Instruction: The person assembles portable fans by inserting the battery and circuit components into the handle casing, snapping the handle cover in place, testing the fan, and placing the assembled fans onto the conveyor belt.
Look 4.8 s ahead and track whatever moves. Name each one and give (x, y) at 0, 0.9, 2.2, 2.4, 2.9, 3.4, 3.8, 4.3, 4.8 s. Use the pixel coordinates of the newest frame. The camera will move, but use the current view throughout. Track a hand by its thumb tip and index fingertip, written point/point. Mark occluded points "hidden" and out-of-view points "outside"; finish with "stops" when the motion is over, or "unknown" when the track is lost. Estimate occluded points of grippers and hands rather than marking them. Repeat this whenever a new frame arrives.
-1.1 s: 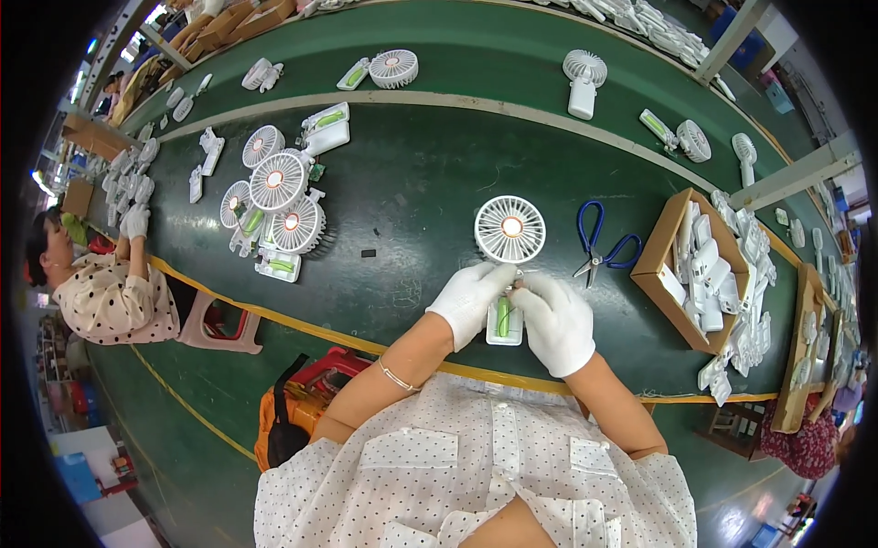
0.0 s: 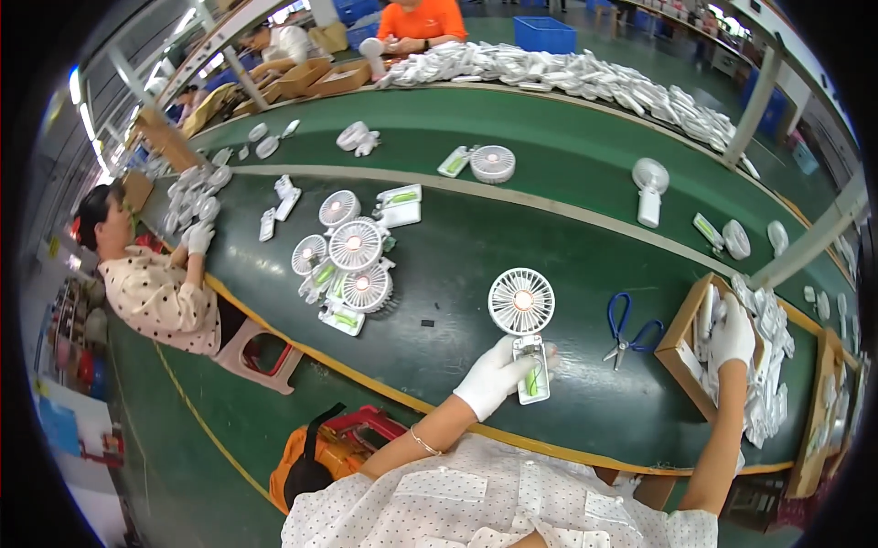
white portable fan with green battery: (524, 326) (491, 302) (506, 326) (534, 329) (531, 313) (624, 176) (668, 193) stops
white plastic handle cover: hidden (595, 347) (538, 360) (548, 368) (548, 352) (627, 275) (675, 219) stops
white portable fan with green battery and circuit board: (480, 163) (480, 163) (480, 163) (480, 163) (480, 163) (480, 163) (488, 181) (483, 363) (511, 433)
left hand: (532, 361)/(539, 340) (506, 336)/(508, 311) (521, 353)/(529, 327) (539, 357)/(545, 332) (561, 350)/(569, 325) (531, 319)/(545, 316) (535, 321)/(542, 311) (549, 343)/(538, 302) (555, 347)/(567, 330)
right hand: (726, 321)/(727, 297) (617, 355)/(639, 325) (541, 388)/(549, 356) (534, 390)/(530, 376) (568, 370)/(556, 371) (652, 201)/(655, 186) (577, 185)/(591, 178) (570, 383)/(588, 319) (567, 435)/(568, 381)

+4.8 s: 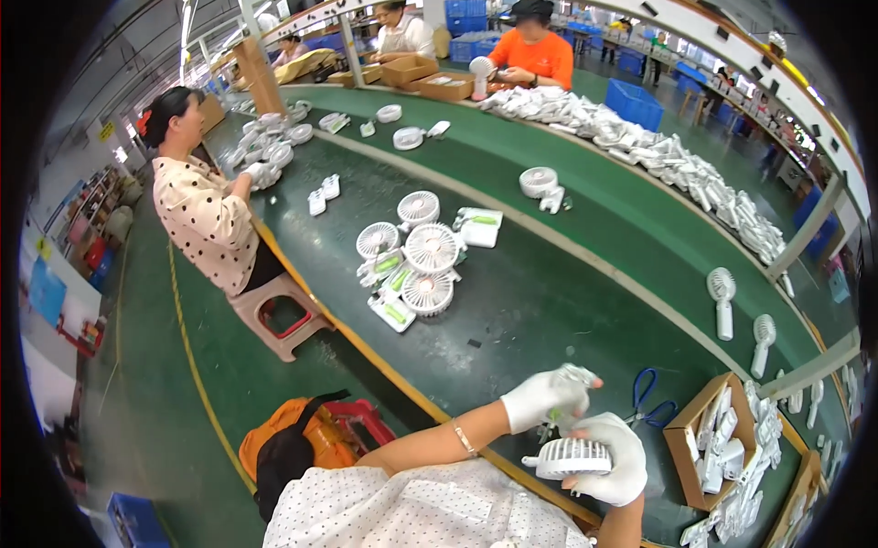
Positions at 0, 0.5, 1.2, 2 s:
white portable fan with green battery and circuit board: (569, 447) (628, 388) (590, 350) (585, 362)
left hand: (583, 396)/(595, 385) (574, 431)/(583, 421) (570, 372)/(576, 382) (580, 386)/(584, 397)
right hand: (578, 475)/(592, 427) (625, 383)/(625, 361) (619, 377)/(621, 356) (595, 395)/(593, 380)

